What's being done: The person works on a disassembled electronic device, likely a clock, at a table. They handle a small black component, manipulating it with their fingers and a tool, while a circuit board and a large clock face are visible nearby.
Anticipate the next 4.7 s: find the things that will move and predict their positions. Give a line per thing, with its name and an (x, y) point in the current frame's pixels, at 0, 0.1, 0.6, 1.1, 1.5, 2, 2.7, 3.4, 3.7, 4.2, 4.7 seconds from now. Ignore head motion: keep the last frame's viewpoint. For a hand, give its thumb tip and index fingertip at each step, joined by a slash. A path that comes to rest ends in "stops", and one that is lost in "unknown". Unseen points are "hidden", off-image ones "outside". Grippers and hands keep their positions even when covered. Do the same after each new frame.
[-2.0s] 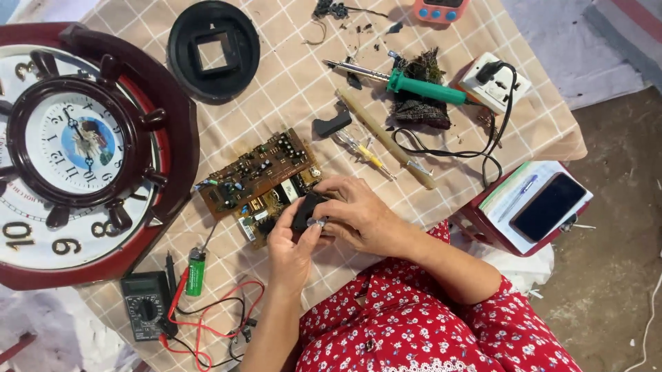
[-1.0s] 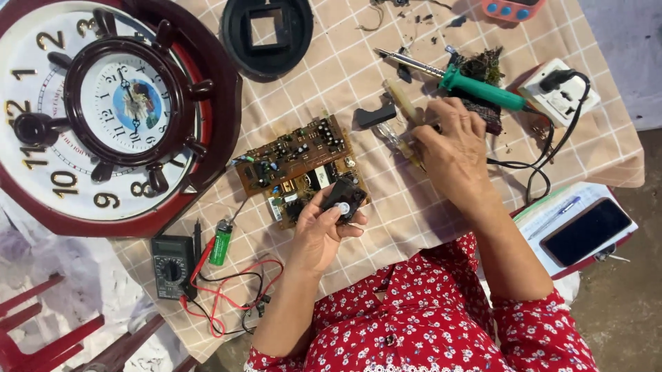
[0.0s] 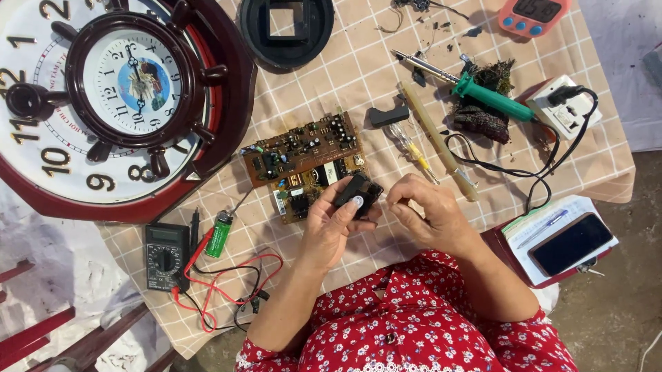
left hand: (353, 205)/(354, 180) (360, 211)/(353, 179) (364, 212)/(350, 181) (370, 215)/(354, 184) (351, 206)/(354, 182) (348, 199)/(346, 172) (352, 201)/(350, 176) (356, 203)/(351, 175) (354, 202)/(350, 175) (351, 201)/(348, 178) (368, 215)/(368, 186)
right hand: (392, 207)/(388, 202) (395, 206)/(390, 200) (388, 205)/(383, 202) (381, 204)/(380, 204) (387, 207)/(382, 205) (378, 216)/(374, 211) (369, 215)/(369, 208) (370, 211)/(372, 206) (372, 212)/(376, 203) (375, 205)/(375, 201) (388, 193)/(384, 189)

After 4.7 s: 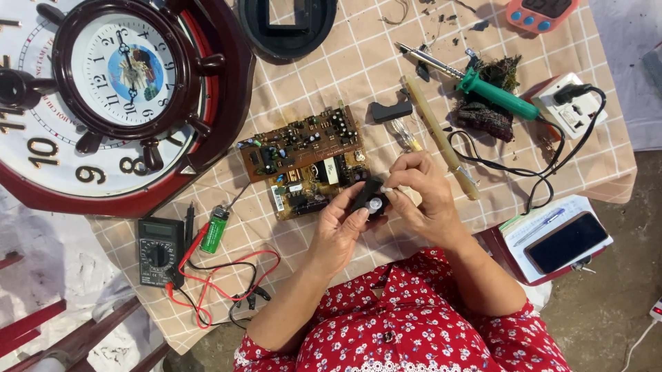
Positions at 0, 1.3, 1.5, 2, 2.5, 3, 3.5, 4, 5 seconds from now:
small black clock movement with white gear: (369, 197) (365, 195) (361, 192) (358, 191) (362, 194) (359, 193) (356, 195) (345, 200) (323, 196)
left hand: (369, 212)/(369, 183) (357, 207)/(359, 184) (350, 204)/(354, 183) (350, 202)/(352, 179) (361, 209)/(359, 184) (354, 207)/(353, 182) (355, 208)/(353, 183) (355, 213)/(347, 187) (329, 210)/(321, 184)
right hand: (390, 190)/(386, 186) (406, 187)/(400, 183) (394, 196)/(392, 192) (385, 203)/(382, 195) (380, 202)/(386, 183) (382, 199)/(388, 183) (375, 205)/(376, 178) (390, 183)/(386, 168) (459, 74)/(437, 60)

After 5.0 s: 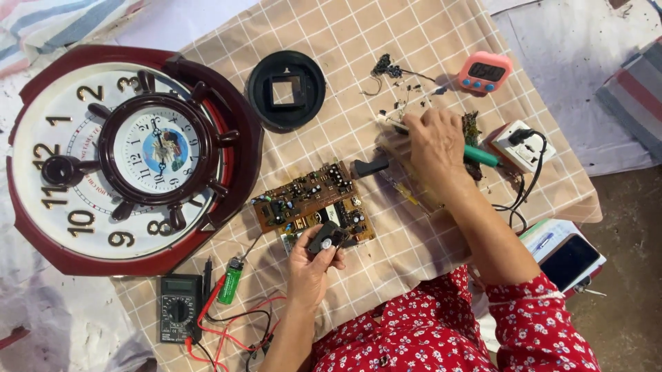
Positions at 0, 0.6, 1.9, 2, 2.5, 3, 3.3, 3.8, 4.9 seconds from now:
small black clock movement with white gear: (327, 239) (322, 237) (305, 271) (307, 271) (308, 274) (333, 258) (329, 257) (338, 253) (349, 250)
short thin dark wire piece: hidden hidden hidden hidden hidden hidden hidden (381, 246) (368, 245)
left hand: (333, 250)/(324, 229) (329, 246)/(319, 228) (312, 283)/(300, 263) (314, 281)/(303, 262) (314, 283)/(302, 261) (340, 268)/(328, 247) (334, 265)/(327, 247) (343, 265)/(337, 242) (356, 270)/(343, 238)
right hand: (428, 129)/(409, 120) (406, 97)/(396, 91) (411, 77)/(408, 75) (411, 70)/(398, 55) (395, 69)/(388, 60) (389, 117)/(382, 110) (390, 139)/(389, 130) (380, 251)/(375, 247) (371, 246)/(363, 239)

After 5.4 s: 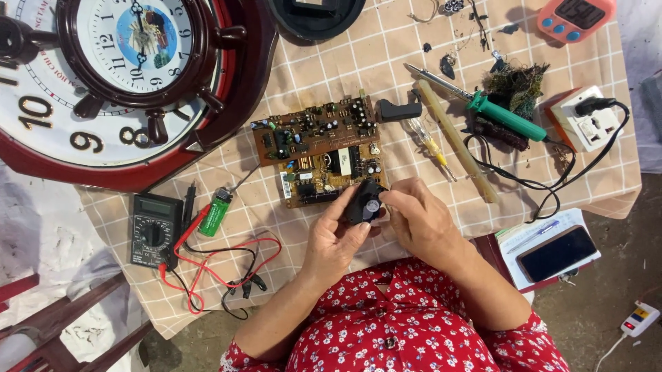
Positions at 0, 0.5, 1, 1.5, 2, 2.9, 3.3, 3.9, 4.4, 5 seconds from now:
small black clock movement with white gear: (366, 203) (362, 197) (361, 186) (359, 181) (364, 188) (367, 190) (340, 179) (341, 184) (342, 185) (356, 187)
short thin dark wire piece: (391, 206) (394, 209) (397, 213) (382, 206) (385, 208) (390, 211) hidden hidden hidden (405, 197)
left hand: (370, 229)/(357, 189) (352, 216)/(354, 180) (349, 203)/(351, 168) (350, 201)/(349, 167) (362, 212)/(353, 177) (354, 211)/(354, 184) (332, 199)/(328, 172) (330, 203)/(329, 176) (332, 203)/(335, 176) (347, 204)/(345, 178)
right hand: (394, 204)/(382, 197) (410, 204)/(396, 212) (402, 211)/(392, 212) (387, 207)/(380, 208) (379, 200)/(378, 202) (394, 209)/(392, 212) (398, 206)/(390, 204) (394, 183)/(388, 177) (400, 184)/(392, 174) (403, 199)/(397, 195)

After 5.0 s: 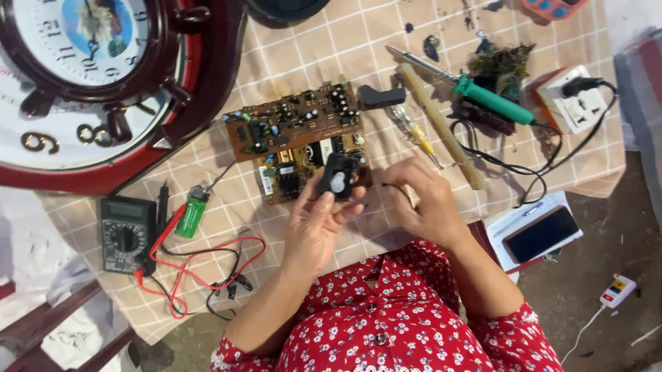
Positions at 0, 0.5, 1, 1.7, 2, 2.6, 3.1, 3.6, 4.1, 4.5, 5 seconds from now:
small black clock movement with white gear: (339, 178) (353, 181) (356, 181) (361, 181) (361, 181) (360, 184) (358, 182) (368, 191) stops
short thin dark wire piece: (391, 186) (362, 205) hidden hidden hidden hidden (403, 220) hidden hidden hidden hidden
left hand: (331, 196)/(327, 168) (345, 198)/(341, 170) (349, 198)/(342, 170) (353, 200)/(348, 174) (352, 199)/(346, 172) (349, 201)/(346, 176) (347, 200)/(346, 173) (360, 205)/(362, 178) (370, 209)/(367, 181) (376, 210)/(370, 179) (371, 208)/(364, 177)
right hand: (389, 188)/(382, 185) (372, 205)/(369, 203) (372, 199)/(364, 199) (368, 198)/(364, 201) (366, 197)/(363, 202) (364, 202)/(363, 203) (384, 203)/(378, 202) (386, 204)/(379, 186) (389, 204)/(379, 192) (386, 203)/(381, 189) (385, 202)/(383, 204)

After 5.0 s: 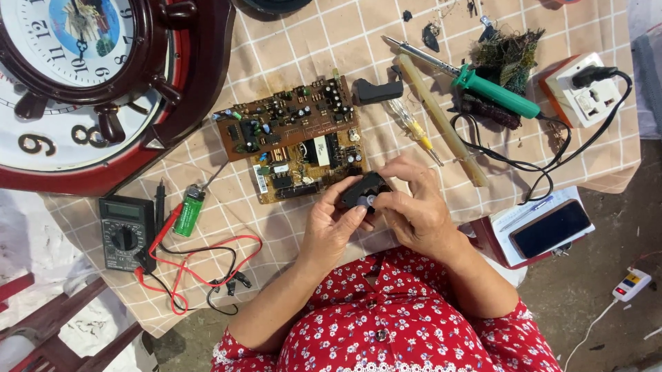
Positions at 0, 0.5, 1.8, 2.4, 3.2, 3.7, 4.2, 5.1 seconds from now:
small black clock movement with white gear: (363, 192) (361, 192) (369, 189) (379, 187) (373, 174) (375, 179) (375, 183) (382, 178)
left hand: (363, 209)/(358, 177) (366, 209)/(359, 177) (367, 205)/(371, 195) (385, 202)/(380, 191) unknown
right hand: (377, 203)/(376, 205) (372, 210)/(374, 203) (379, 206)/(374, 167) (394, 205)/(382, 175) (393, 190)/(392, 153) (387, 199)/(386, 160) (388, 198)/(381, 161) (391, 195)/(386, 158)

